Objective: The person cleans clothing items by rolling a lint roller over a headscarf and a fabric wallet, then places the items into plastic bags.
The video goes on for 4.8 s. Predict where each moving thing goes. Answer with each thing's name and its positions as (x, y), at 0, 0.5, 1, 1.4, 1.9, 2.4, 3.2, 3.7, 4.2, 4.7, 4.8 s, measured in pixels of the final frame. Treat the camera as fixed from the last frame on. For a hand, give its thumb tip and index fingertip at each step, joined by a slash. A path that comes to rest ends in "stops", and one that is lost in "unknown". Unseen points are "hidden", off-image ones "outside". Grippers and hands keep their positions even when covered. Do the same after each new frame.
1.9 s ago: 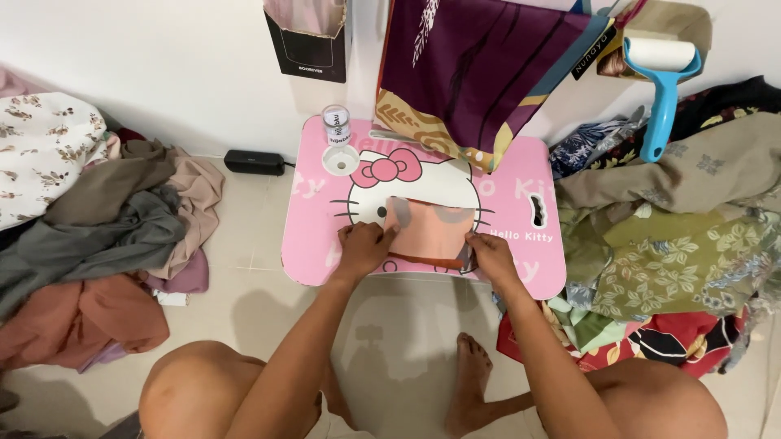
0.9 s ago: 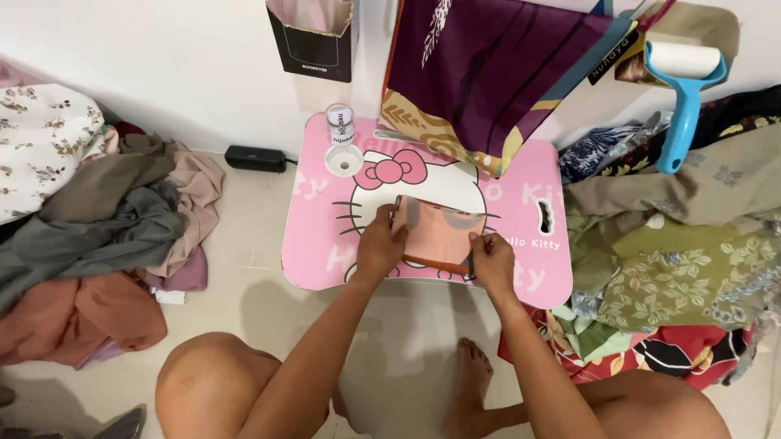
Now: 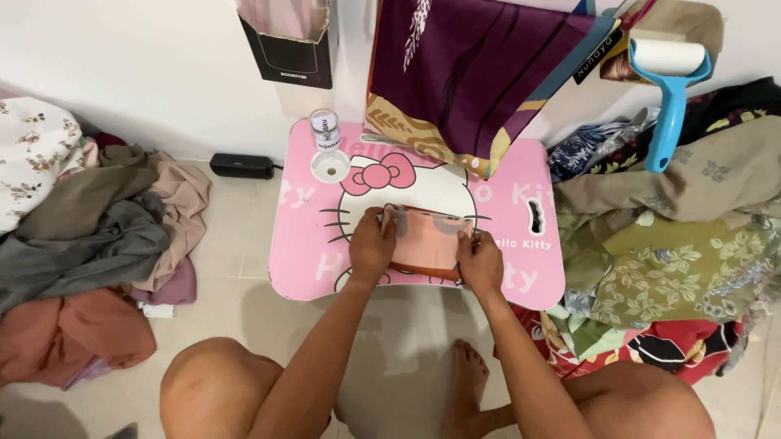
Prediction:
blue lint roller: (671, 88) (671, 88) (671, 88) (671, 88) (671, 88) (671, 88) (671, 88) (671, 88) (657, 100) (722, 82) (707, 85)
left hand: (394, 221)/(383, 214) (395, 215)/(387, 218) (391, 213)/(381, 225) (391, 213)/(378, 217) (436, 256)/(425, 227) (418, 245)/(414, 213) (422, 246)/(403, 206) (472, 286)/(458, 239) (478, 280)/(457, 237) (477, 298)/(470, 250) (479, 296)/(468, 247)
right hand: (460, 236)/(469, 244) (465, 234)/(473, 241) (463, 236)/(470, 245) (462, 234)/(474, 241) (432, 248)/(438, 231) (422, 252)/(442, 223) (444, 249)/(476, 217) (587, 185)/(591, 174) (623, 145)/(674, 121) (693, 135)/(725, 114) (683, 147)/(715, 118)

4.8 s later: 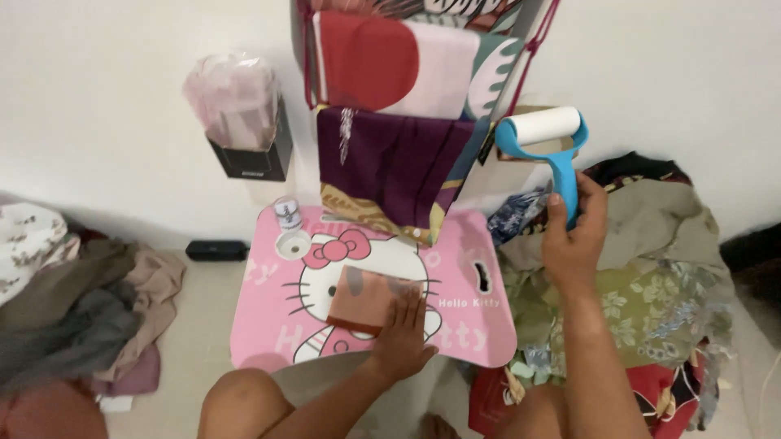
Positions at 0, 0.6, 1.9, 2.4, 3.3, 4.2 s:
blue lint roller: (555, 155) (382, 290) (356, 285) (362, 280) (349, 276) (344, 281)
left hand: (436, 346)/(420, 299) (449, 352)/(435, 310) (426, 325)/(431, 317) (426, 330)/(431, 310) (424, 322)/(427, 313) (427, 327)/(429, 322)
right hand: (551, 200)/(568, 177) (404, 301)/(394, 284) (382, 295)/(363, 280) (389, 291)/(371, 274) (375, 289)/(356, 275) (371, 295)/(353, 279)

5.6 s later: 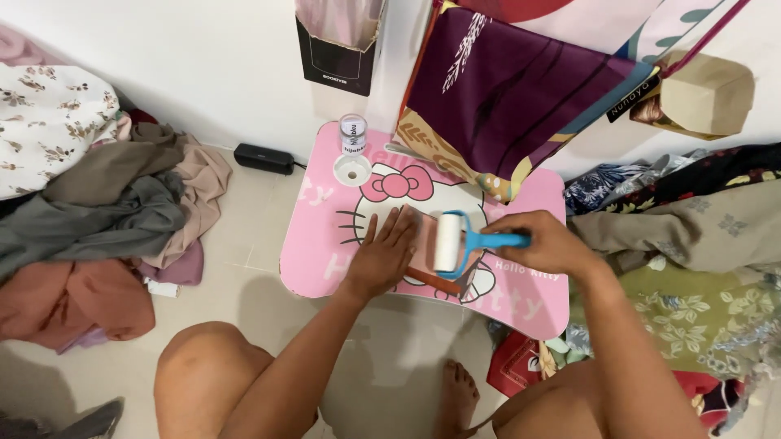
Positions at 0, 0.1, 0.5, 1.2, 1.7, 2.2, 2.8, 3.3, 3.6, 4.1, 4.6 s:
blue lint roller: (469, 241) (458, 239) (487, 240) (455, 235) (494, 245) (482, 260) (474, 250) (517, 261) (503, 236) (487, 242) (523, 204)
left hand: (414, 250)/(415, 225) (414, 250)/(417, 224) (418, 256)/(417, 226) (413, 253)/(416, 224) (413, 254)/(417, 224) (412, 252)/(414, 223) (413, 253)/(415, 224) (413, 254)/(415, 223) (413, 254)/(415, 223) (413, 254)/(414, 224) (462, 308)/(471, 274)
right hand: (504, 253)/(489, 233) (487, 252)/(472, 234) (516, 250)/(505, 236) (475, 244)/(467, 235) (515, 252)/(510, 244) (502, 268)/(496, 259) (493, 258)/(486, 246) (533, 265)/(527, 258) (527, 245)/(519, 234) (507, 249)/(501, 240) (545, 223)/(533, 205)

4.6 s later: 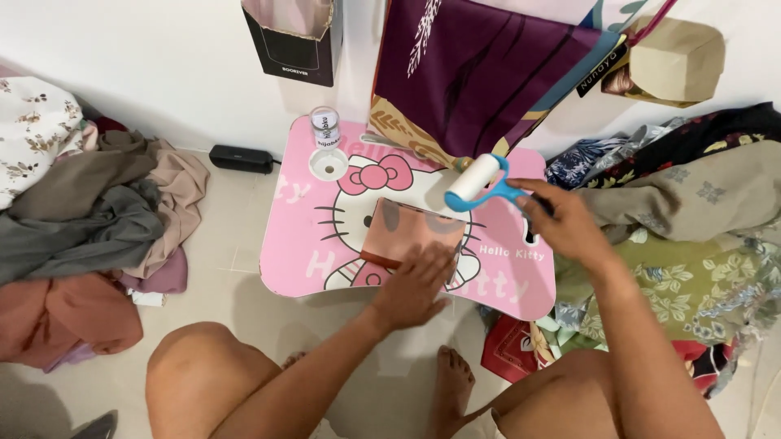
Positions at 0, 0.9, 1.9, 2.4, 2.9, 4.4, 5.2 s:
blue lint roller: (498, 187) (410, 207) (426, 198) (433, 227) (472, 223) (440, 223) (477, 217)
left hand: (445, 296)/(452, 261) (443, 314)/(455, 271) (441, 294)/(443, 255) (398, 253)/(401, 222) stops
right hand: (521, 205)/(508, 188) (430, 216)/(416, 204) (445, 207)/(447, 196) (448, 231)/(457, 221) (488, 229)/(499, 226) (453, 231)/(464, 225) (493, 223)/(499, 219)

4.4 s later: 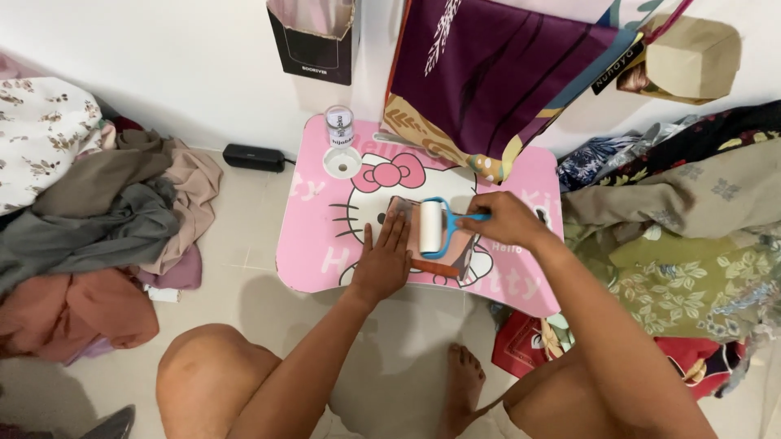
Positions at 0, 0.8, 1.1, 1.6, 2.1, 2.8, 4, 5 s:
folded peach, rust and grey patterned scarf: (433, 240) (433, 240) (433, 240) (433, 240) (433, 240) (433, 240) (433, 240) (424, 260)
blue lint roller: (449, 222) (486, 216) (457, 231) (505, 204) (438, 225) (476, 202) (696, 106) (696, 106)
left hand: (408, 252)/(408, 224) (407, 253)/(407, 224) (406, 252)/(406, 223) (443, 288)/(449, 255) (462, 318)/(468, 271) (468, 315)/(472, 269) (423, 243)/(423, 209) (396, 238)/(396, 229)
right hand: (462, 230)/(472, 225) (502, 222)/(507, 218) (473, 235)/(480, 230) (527, 207)/(523, 199) (450, 238)/(447, 226) (505, 221)/(503, 199) (702, 138)/(772, 125) (459, 250)/(458, 232)

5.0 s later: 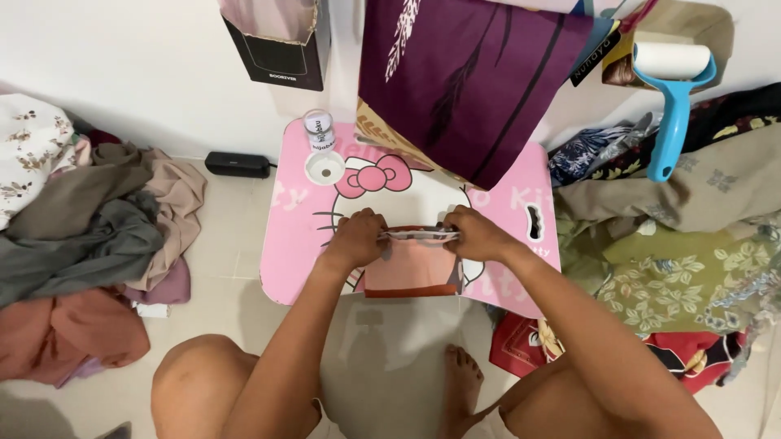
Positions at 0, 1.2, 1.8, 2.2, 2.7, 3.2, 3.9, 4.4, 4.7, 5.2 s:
folded peach, rust and grey patterned scarf: (414, 261) (420, 240) (402, 245) stops
blue lint roller: (675, 93) (675, 93) (675, 93) (669, 106) (730, 86) (391, 281) (401, 239) (360, 231) (391, 256) (358, 260)
left hand: (383, 242)/(383, 231) (404, 278)/(409, 249) (468, 318)/(456, 270) (470, 321)/(460, 271) (466, 319)/(466, 264) (452, 289)/(448, 283) (450, 290)/(457, 269) (449, 293)/(458, 269) (454, 292)/(458, 269) (451, 278)/(446, 268)
right hand: (448, 250)/(446, 231) (477, 272)/(468, 255) (665, 169)/(697, 148) (642, 149)/(679, 129) (696, 167)/(732, 128) (423, 292)/(403, 273) (439, 250)/(416, 232) (395, 243)/(375, 226) (427, 269)/(405, 249) (392, 274)/(371, 256)

